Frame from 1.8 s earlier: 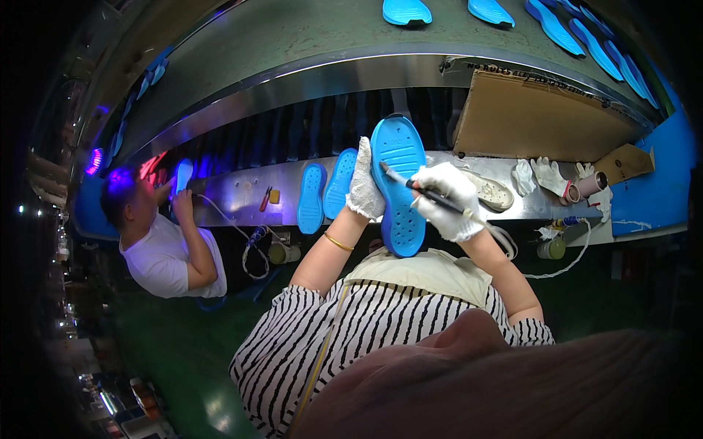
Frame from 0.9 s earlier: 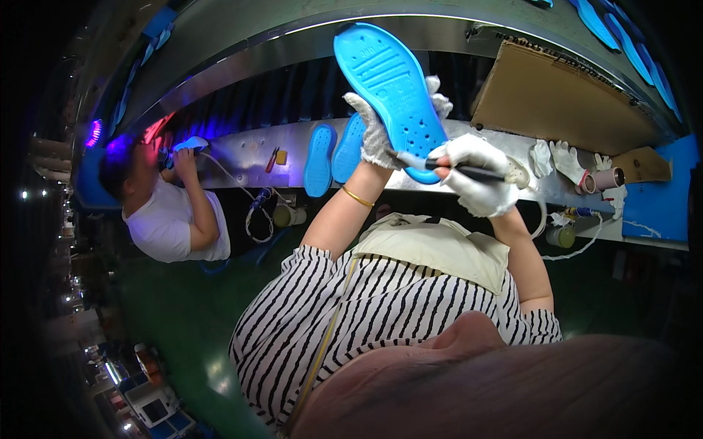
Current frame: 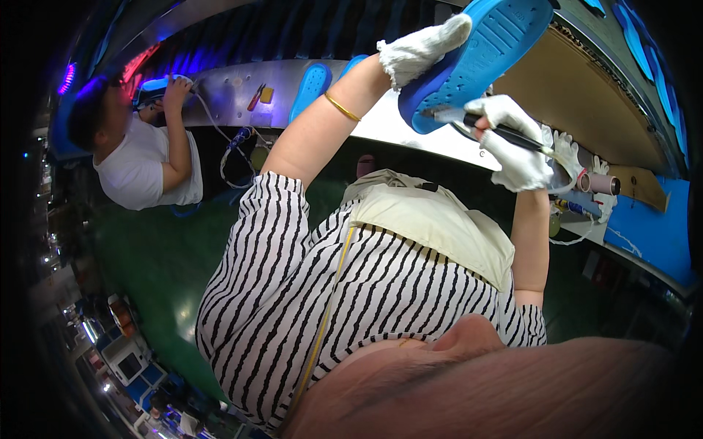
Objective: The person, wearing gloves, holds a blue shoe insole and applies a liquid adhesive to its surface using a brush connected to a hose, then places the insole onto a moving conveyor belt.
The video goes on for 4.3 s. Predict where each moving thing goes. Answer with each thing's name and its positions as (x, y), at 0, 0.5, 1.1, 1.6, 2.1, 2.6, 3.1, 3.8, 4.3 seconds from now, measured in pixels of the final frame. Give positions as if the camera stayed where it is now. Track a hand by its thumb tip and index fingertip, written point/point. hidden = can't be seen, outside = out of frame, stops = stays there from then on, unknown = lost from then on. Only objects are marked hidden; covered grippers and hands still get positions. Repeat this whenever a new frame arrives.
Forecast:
blue shoe sole: (475, 60) (456, 72) (401, 46) (461, 115) (448, 86) (445, 69) (456, 39) (456, 27) (489, 47)
glue brush with hose: (485, 125) (480, 129) (519, 117) (509, 102) (486, 132) (497, 119) (490, 120) (486, 127) (483, 127)
left hand: (458, 23)/(493, 41) (488, 31)/(489, 41) (381, 6)/(430, 15) (446, 72)/(476, 85) (415, 44)/(465, 58) (388, 36)/(464, 47) (399, 32)/(463, 34) (397, 11)/(473, 19) (446, 10)/(494, 42)
right hand: (477, 136)/(477, 126) (470, 137)/(474, 125) (512, 125)/(520, 113) (500, 102)/(512, 91) (471, 133)/(479, 115) (487, 120)/(491, 108) (479, 124)/(485, 115) (475, 136)/(477, 125) (476, 138)/(485, 128)

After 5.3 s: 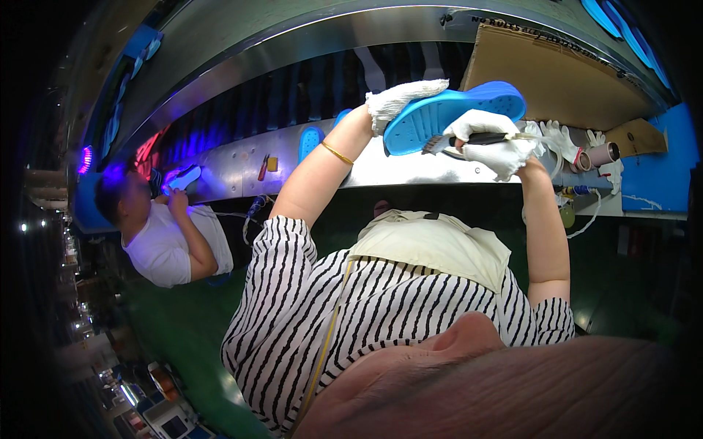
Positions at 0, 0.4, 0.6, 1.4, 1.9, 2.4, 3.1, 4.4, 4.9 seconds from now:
blue shoe sole: (453, 113) (441, 92) (440, 101) (454, 123) (446, 99) (439, 32) hidden outside outside
blue shoe sole: (342, 117) (342, 117) (342, 117) (342, 117) (342, 117) (342, 117) (343, 144) (366, 137) (394, 165)
glue brush with hose: (472, 139) (449, 161) (465, 142) (506, 97) (491, 139) (514, 156) (509, 139) (448, 142) (429, 149)
left hand: (440, 80)/(449, 108) (398, 72)/(449, 83) (401, 84)/(448, 93) (402, 102)/(453, 116) (396, 96)/(430, 97) (379, 16)/(442, 25) (336, 141)/(344, 150) (305, 106)/(330, 103) (351, 84)/(409, 97)
right hand: (466, 151)/(464, 142) (436, 164)/(439, 156) (455, 141)/(456, 130) (501, 100)/(505, 93) (487, 139)/(487, 130) (493, 153)/(494, 140) (503, 146)/(511, 135) (442, 149)/(447, 137) (430, 145)/(430, 141)

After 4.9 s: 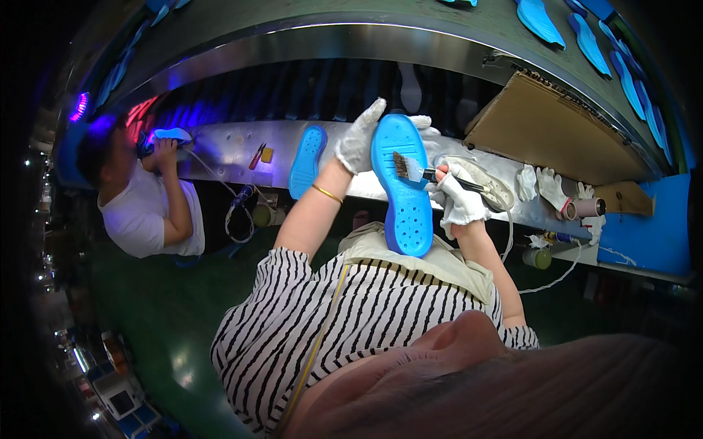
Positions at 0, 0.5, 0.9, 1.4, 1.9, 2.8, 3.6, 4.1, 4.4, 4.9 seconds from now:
blue shoe sole: (402, 184) (419, 190) (414, 189) (412, 169) (413, 162) outside outside stops
blue shoe sole: (306, 161) (306, 161) (306, 161) (306, 161) (306, 161) (306, 161) (306, 161) (306, 162) (311, 153) (345, 176)
glue brush with hose: (437, 176) (452, 184) (472, 188) (434, 208) (461, 168) (509, 182) (512, 180) (497, 176) (489, 172) (486, 173)
left hand: (380, 96)/(429, 121) (389, 123)/(435, 129) (377, 120)/(430, 124) (368, 122)/(421, 121) (373, 108)/(427, 110) outside (290, 94)/(283, 88) (299, 184)/(303, 188) (294, 159)/(295, 159) (317, 149)/(320, 150)
right hand: (439, 172)/(439, 168) (454, 183)/(456, 177) (471, 186)/(476, 180) (429, 212)/(433, 203) (458, 168)/(462, 160) (516, 184)/(516, 177) (520, 183)/(518, 176) (503, 175)/(501, 170) (496, 172)/(495, 164) (495, 173)/(494, 167)

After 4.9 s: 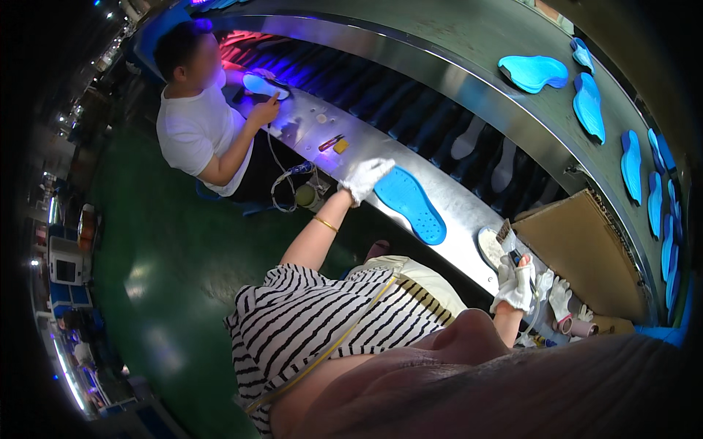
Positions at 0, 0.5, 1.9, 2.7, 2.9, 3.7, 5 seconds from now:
blue shoe sole: (408, 203) (445, 231) (474, 217) (474, 209) (472, 205) (463, 212) (444, 200)
glue brush with hose: (516, 258) (492, 243) (490, 239) (476, 240) (483, 240) (489, 227) (489, 235)
left hand: (391, 165)/(391, 167) (435, 153)/(469, 182) (449, 159)/(483, 176) (453, 152)/(489, 173) (452, 148)/(486, 168) (453, 155)/(481, 179) (401, 146)/(449, 155)
right hand: (524, 261)/(525, 256) (495, 245)/(497, 236) (488, 241)/(493, 232) (470, 253)/(477, 242) (479, 251)/(484, 244) (485, 235)/(494, 229) (486, 235)/(493, 232)

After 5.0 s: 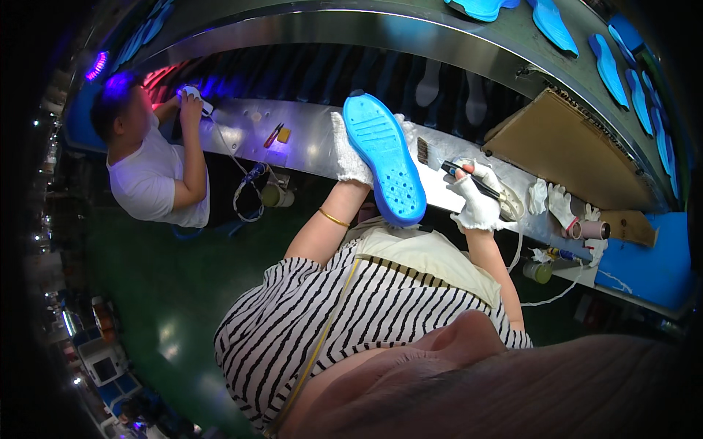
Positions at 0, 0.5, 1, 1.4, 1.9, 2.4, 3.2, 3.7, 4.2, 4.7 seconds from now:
blue shoe sole: (384, 158) (385, 144) (398, 137) (385, 131) (381, 143) (387, 147) (334, 129) (354, 141) (373, 156) (396, 168)
glue brush with hose: (458, 172) (429, 173) (426, 175) (436, 172) (445, 173) (434, 182) (501, 184) (432, 197) (426, 200) (461, 170)
left hand: (329, 116)/(384, 105) (329, 117)/(372, 98) (374, 133)/(360, 89) (346, 112)/(338, 81) (320, 94)/(382, 86) (335, 96)/(388, 91) (276, 88)/(335, 76) (297, 92)/(359, 80) (324, 100)/(388, 95) (356, 107)/(408, 112)
right hand: (455, 174)/(462, 167) (430, 174)/(435, 169) (421, 180)/(428, 173) (437, 176)/(441, 169) (452, 172)/(452, 168) (430, 189)/(436, 182) (511, 190)/(514, 186) (444, 220)/(438, 217) (438, 218)/(432, 214) (464, 175)/(468, 169)

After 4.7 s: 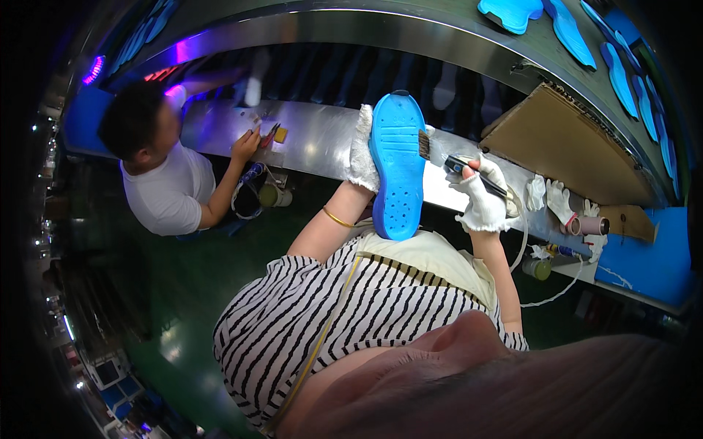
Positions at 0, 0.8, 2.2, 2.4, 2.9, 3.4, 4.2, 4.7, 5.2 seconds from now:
blue shoe sole: (511, 13) (511, 13) (511, 13) (511, 13) (552, 17) outside stops
blue shoe sole: (398, 165) (398, 164) outside outside outside stops
glue brush with hose: (461, 167) (494, 164) (530, 201) (532, 206) (539, 203) (549, 209) (482, 180) stops
left hand: (356, 106)/(407, 111) (359, 112)/(408, 117) (439, 33)/outside (447, 22)/outside (542, 37)/outside (495, 18)/outside outside outside outside
right hand: (464, 171)/(468, 166) (499, 173)/(506, 168) (526, 201)/(531, 200) (529, 206)/(533, 204) (536, 204)/(541, 202) (540, 211)/(543, 210) (491, 183)/(485, 184) (481, 210)/(480, 212) (455, 243)/(456, 244)

